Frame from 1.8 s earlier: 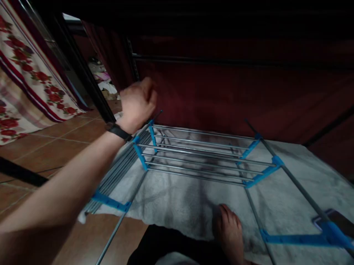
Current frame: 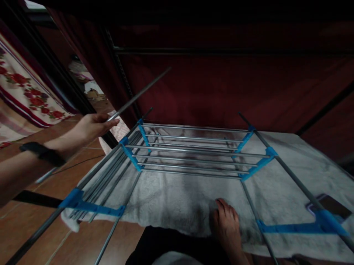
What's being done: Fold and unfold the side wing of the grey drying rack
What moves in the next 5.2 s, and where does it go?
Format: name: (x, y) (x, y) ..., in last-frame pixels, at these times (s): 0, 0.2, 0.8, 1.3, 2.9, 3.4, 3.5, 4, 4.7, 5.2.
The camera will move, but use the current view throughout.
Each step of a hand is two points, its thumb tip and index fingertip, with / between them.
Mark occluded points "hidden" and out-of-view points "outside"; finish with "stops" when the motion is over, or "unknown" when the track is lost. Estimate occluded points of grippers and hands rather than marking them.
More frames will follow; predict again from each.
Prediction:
grey drying rack with blue brackets: (194, 166) (194, 166) (194, 166) (194, 166) (189, 163) (189, 155) stops
grey metal rod: hidden (137, 107) (201, 184) (179, 185) (176, 163) (176, 163) (176, 163) (176, 163) (181, 181) (185, 187)
right hand: (217, 214)/(214, 204) (216, 213)/(214, 203) (221, 208)/(219, 202) (231, 203)/(224, 199) (246, 172)/(248, 171) (240, 161)/(241, 162) (240, 161)/(241, 162) (229, 179)/(234, 173) (217, 194)/(214, 190) (216, 197)/(211, 191)

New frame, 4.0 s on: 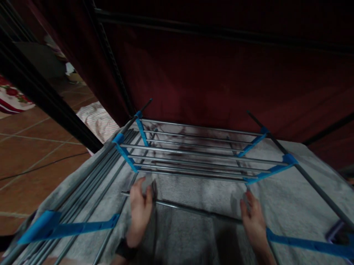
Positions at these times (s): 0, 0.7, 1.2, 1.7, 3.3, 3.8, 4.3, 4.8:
grey metal rod: (189, 209) (190, 217) (193, 220) (193, 220) (193, 220) (193, 220) (193, 220) (190, 216)
left hand: (148, 188)/(144, 178) (170, 219)/(185, 209) (178, 219)/(185, 212) (167, 185)/(166, 180) (147, 178)/(148, 177) (144, 168)/(145, 170) unknown
right hand: (242, 202)/(246, 192) (227, 220)/(222, 213) (226, 223)/(220, 215) (255, 185)/(256, 183) (242, 191)/(242, 190) (236, 181)/(241, 183) (239, 192)/(241, 191) (250, 231)/(246, 226)

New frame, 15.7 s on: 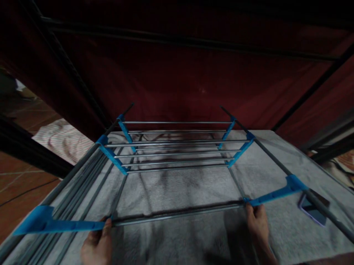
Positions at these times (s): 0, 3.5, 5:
left hand: (110, 220)/(108, 224) (145, 226)/(153, 213) (160, 224)/(162, 212)

